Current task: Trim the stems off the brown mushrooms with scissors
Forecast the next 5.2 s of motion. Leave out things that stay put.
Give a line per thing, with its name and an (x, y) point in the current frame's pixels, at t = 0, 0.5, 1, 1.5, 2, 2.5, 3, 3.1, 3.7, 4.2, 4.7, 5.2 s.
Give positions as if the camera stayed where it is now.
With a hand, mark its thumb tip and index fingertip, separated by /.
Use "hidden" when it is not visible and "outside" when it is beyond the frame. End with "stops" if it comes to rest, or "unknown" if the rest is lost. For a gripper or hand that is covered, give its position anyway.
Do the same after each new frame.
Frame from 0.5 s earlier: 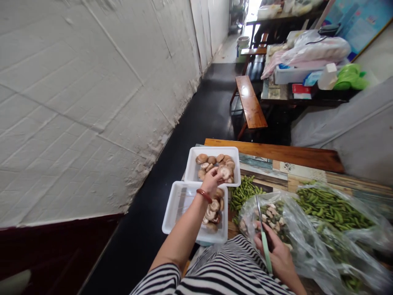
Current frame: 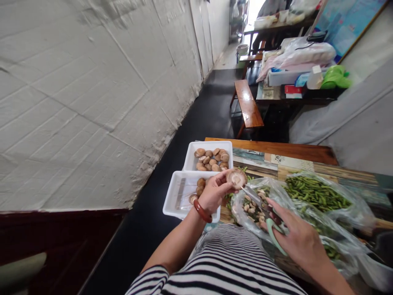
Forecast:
green-handled scissors: (265, 208) (282, 216) (293, 222) (297, 224) (321, 233) (306, 246) (293, 241) (295, 242) (294, 242) (298, 236) (298, 233) (295, 232)
brown mushroom: (236, 179) (250, 197) (262, 206) (269, 214) (271, 216) (268, 216) (267, 217) (266, 218) (272, 220) (269, 220) (271, 220) (272, 224)
left hand: (236, 184)/(236, 171) (252, 208)/(247, 185) (270, 222)/(260, 195) (279, 230)/(266, 200) (276, 231)/(264, 203) (264, 213)/(259, 198) (263, 220)/(255, 206) (262, 217)/(258, 204) (269, 225)/(265, 206) (267, 222)/(264, 206) (269, 222)/(265, 206) (272, 224)/(268, 208)
right hand: (268, 220)/(265, 201) (305, 233)/(286, 211) (317, 240)/(296, 218) (328, 241)/(304, 223) (318, 243)/(310, 224) (309, 261)/(303, 240) (294, 255)/(286, 232) (296, 258)/(288, 233) (301, 259)/(295, 236) (322, 252)/(304, 231) (326, 250)/(305, 230) (318, 246)/(300, 232)

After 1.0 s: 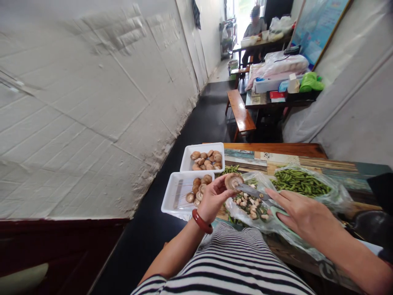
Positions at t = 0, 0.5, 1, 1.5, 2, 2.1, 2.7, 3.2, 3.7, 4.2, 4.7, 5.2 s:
green-handled scissors: (263, 197) (268, 200) (284, 203) (276, 217) (267, 216) (269, 216) (266, 215) (268, 208) (268, 206) (267, 206) (275, 216) (269, 224)
brown mushroom: (234, 183) (240, 188) (240, 189) (239, 190) (239, 192) (239, 192) (241, 192) (240, 193) (242, 194) (243, 196) (243, 192) (241, 189)
left hand: (238, 192)/(235, 176) (244, 197)/(239, 180) (241, 197)/(238, 181) (234, 186)/(235, 179) (234, 192)/(231, 185) (233, 190)/(234, 184) (237, 194)/(239, 184) (236, 192)/(238, 184) (238, 193)/(239, 185) (240, 194)/(242, 186) (238, 195)/(236, 186) (241, 196)/(235, 188)
right hand: (281, 208)/(265, 193) (292, 210)/(273, 198) (282, 211)/(277, 197) (278, 229)/(275, 213) (267, 226)/(263, 210) (268, 228)/(265, 211) (271, 228)/(267, 210) (287, 219)/(272, 203) (290, 217)/(273, 202) (285, 216)/(270, 205) (273, 222)/(266, 210) (264, 231)/(254, 223)

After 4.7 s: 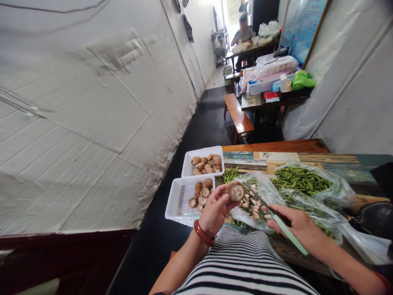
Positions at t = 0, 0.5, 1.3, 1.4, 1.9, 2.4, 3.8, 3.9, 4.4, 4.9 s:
green-handled scissors: (271, 213) (266, 222) (260, 223) (260, 223) (260, 221) (273, 224) (259, 202) (259, 204) (248, 209) (230, 204)
brown mushroom: (236, 192) (234, 189) (234, 193) (234, 193) (236, 190) (237, 191) (225, 191) (224, 193) (207, 194) hidden
left hand: (231, 195)/(230, 186) (234, 196)/(230, 189) (229, 197)/(231, 182) (230, 198)/(232, 182) (236, 199)/(233, 181) (230, 191)/(236, 181) (228, 192)/(226, 184) (228, 192)/(226, 188) (208, 196)/(209, 191) (197, 187)/(200, 187)
right hand: (269, 219)/(263, 209) (260, 228)/(252, 223) (261, 235)/(256, 215) (260, 235)/(255, 215) (257, 231)/(252, 213) (264, 226)/(255, 218) (257, 209)/(257, 196) (257, 211)/(258, 199) (246, 215)/(247, 207) (231, 208)/(228, 199)

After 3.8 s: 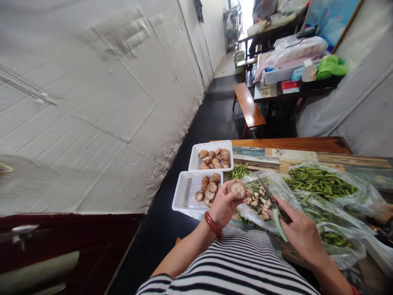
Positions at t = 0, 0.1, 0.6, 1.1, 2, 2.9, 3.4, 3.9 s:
green-handled scissors: (274, 205) (273, 207) (258, 209) (240, 202) (233, 195) (256, 191) (266, 198) (264, 202)
brown mushroom: (238, 191) (236, 192) (214, 189) hidden hidden hidden hidden hidden
brown mushroom: hidden hidden hidden hidden (215, 162) (214, 165) (224, 179) (229, 187)
left hand: (241, 193)/(238, 184) (240, 192)/(238, 186) (215, 191)/(217, 186) (204, 181)/(207, 181) (220, 160)/(219, 159) (209, 178)/(215, 156) (218, 193)/(224, 166) (224, 204)/(228, 174)
right hand: (271, 212)/(271, 198) (271, 214)/(271, 201) (257, 216)/(257, 207) (241, 208)/(238, 198) (229, 197)/(230, 191) (254, 200)/(254, 186) (279, 213)/(267, 191) (283, 215)/(264, 195)

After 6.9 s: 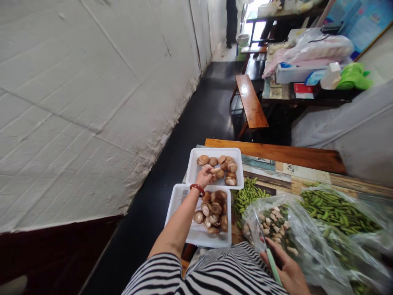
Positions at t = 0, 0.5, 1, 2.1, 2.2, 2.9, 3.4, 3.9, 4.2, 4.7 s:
green-handled scissors: (266, 246) (281, 264) (327, 291) (340, 294) outside (292, 261) (286, 255) (279, 249) (276, 246) outside
brown mushroom: (216, 171) (249, 218) (280, 268) (302, 289) (284, 267) (222, 206) hidden hidden hidden hidden
brown mushroom: hidden hidden hidden hidden hidden hidden (220, 174) (221, 168) (231, 174) (281, 249)
left hand: (219, 171)/(217, 170) (246, 227)/(245, 211) outside/(270, 239) outside/(293, 258) (289, 290)/(276, 243) (225, 205)/(224, 204) (223, 170)/(220, 167) (226, 165)/(224, 163) (230, 176)/(229, 167) (282, 273)/(272, 223)
right hand: (261, 255)/(260, 241) (277, 269)/(272, 252) outside/(317, 274) outside/(339, 287) outside/(333, 278) (291, 273)/(285, 254) unknown

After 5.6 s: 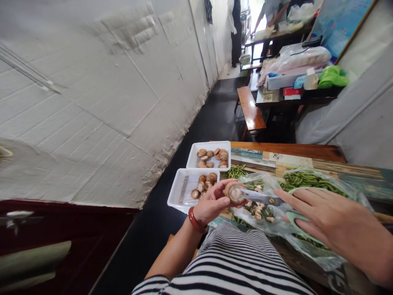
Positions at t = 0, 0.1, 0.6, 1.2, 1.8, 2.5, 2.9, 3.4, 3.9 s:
green-handled scissors: (272, 201) (273, 201) (275, 202) (269, 202) (267, 204) (274, 211) (271, 214) (273, 214) (267, 214)
left hand: (231, 202)/(238, 182) (232, 203)/(239, 183) (229, 202)/(240, 184) (228, 201)/(238, 184) (231, 203)/(240, 187) (240, 216)/(236, 183) (243, 212)/(234, 179) (239, 206)/(231, 176) (240, 208)/(231, 177)
right hand: (298, 209)/(276, 192) (301, 208)/(277, 192) (305, 211)/(279, 193) (296, 207)/(272, 193) (298, 207)/(274, 200) (283, 221)/(273, 206) (279, 230)/(272, 209) (278, 227)/(271, 207) (273, 231)/(265, 207)

